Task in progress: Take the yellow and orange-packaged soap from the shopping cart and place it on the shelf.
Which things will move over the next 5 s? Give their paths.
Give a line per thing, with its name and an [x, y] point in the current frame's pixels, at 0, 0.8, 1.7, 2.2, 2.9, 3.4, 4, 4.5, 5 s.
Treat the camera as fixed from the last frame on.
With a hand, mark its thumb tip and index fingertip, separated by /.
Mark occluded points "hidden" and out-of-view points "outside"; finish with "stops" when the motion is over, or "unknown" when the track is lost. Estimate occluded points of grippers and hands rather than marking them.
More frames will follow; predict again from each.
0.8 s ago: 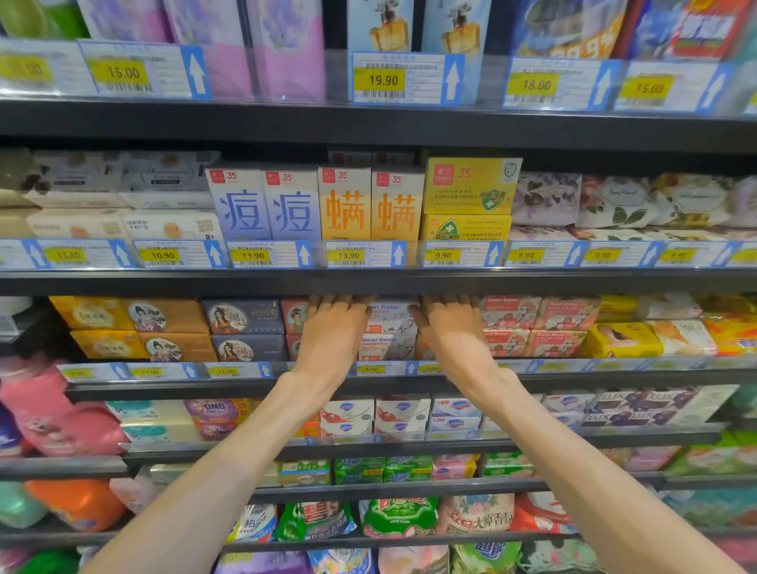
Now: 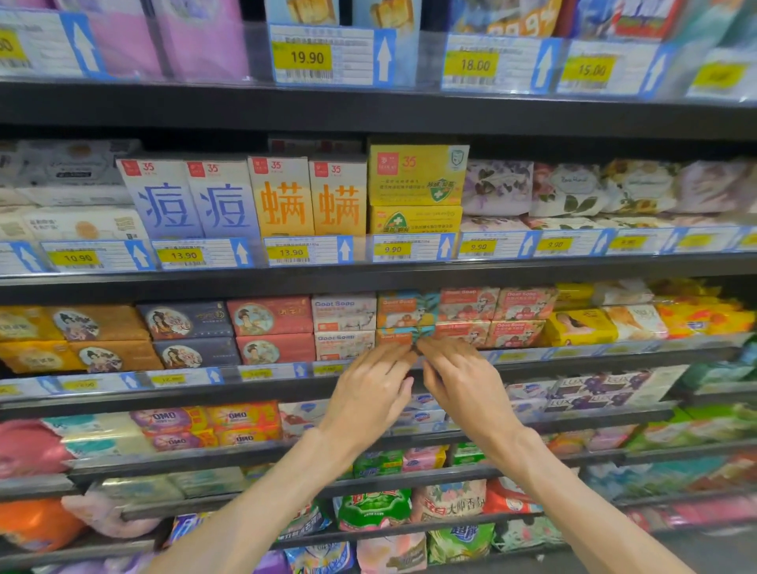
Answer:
left hand: [407, 376]/[412, 355] [384, 311]/[382, 296] [397, 318]/[398, 301] [471, 374]/[475, 352] [467, 362]/[466, 337] [439, 320]/[443, 300] [429, 303]/[428, 296] [503, 345]/[510, 325] [518, 370]/[521, 346]
right hand: [430, 361]/[424, 345] [442, 302]/[456, 307] [448, 304]/[460, 311] [497, 358]/[495, 341] [486, 357]/[475, 339] [501, 304]/[506, 296] [490, 298]/[500, 293] [530, 321]/[529, 304] [540, 355]/[530, 340]

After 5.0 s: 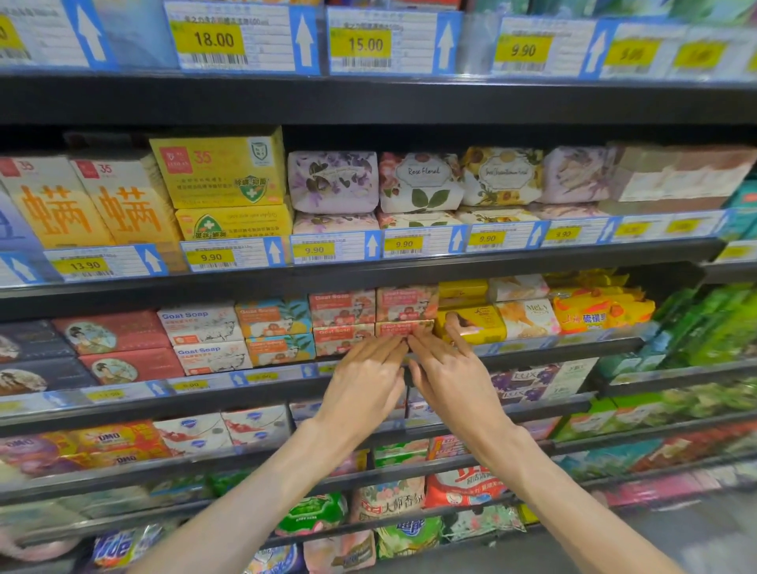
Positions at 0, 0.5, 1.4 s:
left hand: [397, 376]/[402, 351] [387, 335]/[394, 307] [380, 298]/[375, 288]
right hand: [418, 360]/[414, 343] [437, 319]/[436, 306] [441, 302]/[447, 296]

